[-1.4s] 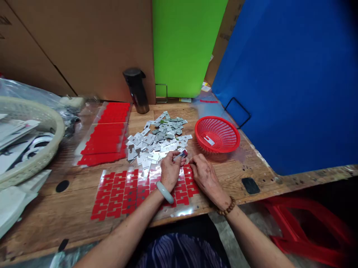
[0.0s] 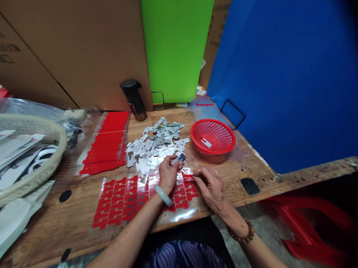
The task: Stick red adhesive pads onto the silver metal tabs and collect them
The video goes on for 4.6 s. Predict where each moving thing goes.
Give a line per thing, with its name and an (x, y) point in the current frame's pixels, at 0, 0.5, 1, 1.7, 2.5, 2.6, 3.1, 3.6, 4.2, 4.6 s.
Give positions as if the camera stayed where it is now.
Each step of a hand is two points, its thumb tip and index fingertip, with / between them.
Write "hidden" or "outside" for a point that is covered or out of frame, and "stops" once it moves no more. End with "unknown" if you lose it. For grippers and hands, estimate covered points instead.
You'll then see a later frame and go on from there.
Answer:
silver metal tab: (178, 159) (174, 179) (167, 204) (167, 209) (166, 207) stops
red adhesive pad: (189, 178) (188, 189) (175, 205) (173, 210) stops
left hand: (180, 160)/(178, 157) (177, 180)/(173, 170) (169, 213)/(168, 198) (173, 218)/(171, 200) (172, 217)/(171, 200) (172, 217)/(172, 200) (172, 217)/(171, 200) (172, 217)/(171, 200) (172, 209)/(171, 200) (173, 211)/(171, 200)
right hand: (197, 177)/(195, 180) (193, 191)/(195, 192) (183, 203)/(184, 207) (183, 210)/(181, 213) stops

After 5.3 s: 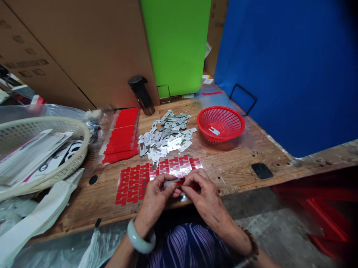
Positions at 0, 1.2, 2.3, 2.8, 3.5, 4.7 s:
silver metal tab: (172, 182) (170, 183) (176, 184) (171, 185) (171, 188) (167, 188)
left hand: (181, 182)/(177, 178) (179, 185)/(174, 179) (175, 187)/(179, 181) (179, 186)/(175, 181) (180, 189)/(174, 183) (172, 189)/(169, 184)
right hand: (186, 186)/(187, 190) (187, 182)/(184, 187) (185, 188)/(181, 191) (186, 184)/(184, 186) (186, 185)/(183, 186) (190, 176)/(188, 173)

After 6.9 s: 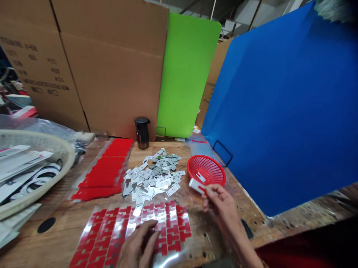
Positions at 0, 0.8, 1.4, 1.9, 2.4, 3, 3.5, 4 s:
silver metal tab: (197, 186) (205, 178) stops
silver metal tab: hidden hidden (147, 189) (145, 192) (164, 211) (169, 219) (178, 204) (181, 200)
right hand: (206, 189)/(205, 192) (162, 197)/(160, 199) (151, 200)/(150, 198) (153, 193)/(153, 191) (170, 204)/(172, 205) (205, 225)/(203, 224) (202, 221)/(198, 221) (196, 211)/(192, 210)

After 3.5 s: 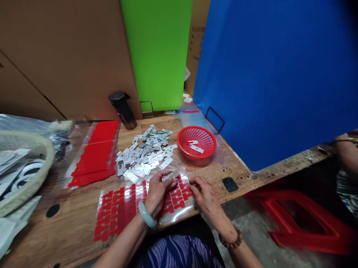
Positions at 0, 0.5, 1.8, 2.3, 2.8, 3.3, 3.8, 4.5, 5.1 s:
silver metal tab: (170, 176) (173, 172) (173, 171) (173, 171) (174, 172) (173, 173) (164, 194) stops
red adhesive pad: hidden hidden (181, 177) (182, 178) (182, 183) (185, 185) (170, 196) stops
left hand: (174, 177)/(171, 172) (178, 172)/(174, 168) (178, 172)/(175, 168) (177, 171)/(175, 168) (177, 172)/(175, 168) (177, 177)/(174, 169) (170, 204)/(168, 189) stops
right hand: (193, 186)/(189, 186) (188, 178)/(184, 179) (187, 181)/(184, 184) (188, 180)/(184, 181) (188, 185)/(185, 188) (192, 185)/(193, 187) (178, 193)/(179, 197) (174, 193)/(175, 197) (176, 192)/(175, 196)

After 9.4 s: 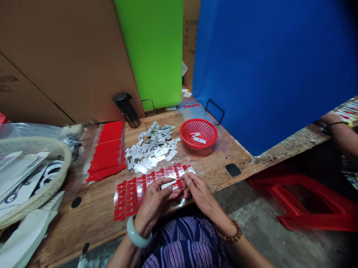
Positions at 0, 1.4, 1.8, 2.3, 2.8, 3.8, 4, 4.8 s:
silver metal tab: (169, 185) (171, 192) (176, 189) (200, 137) stops
silver metal tab: hidden hidden hidden hidden hidden (176, 154) (171, 174) (177, 183)
red adhesive pad: (178, 183) (178, 192) (177, 189) hidden hidden hidden hidden hidden
left hand: (176, 186)/(174, 180) (178, 189)/(175, 186) (173, 184)/(174, 183) (168, 184)/(169, 181) (167, 184)/(170, 182) (165, 178)/(168, 181) (167, 174)/(169, 176) (181, 182)/(177, 181)
right hand: (185, 176)/(182, 186) (179, 186)/(179, 190) (179, 182)/(182, 187) (194, 151)/(196, 146) (177, 154)/(172, 155) (179, 158)/(175, 160) (180, 172)/(175, 177) (188, 185)/(181, 182)

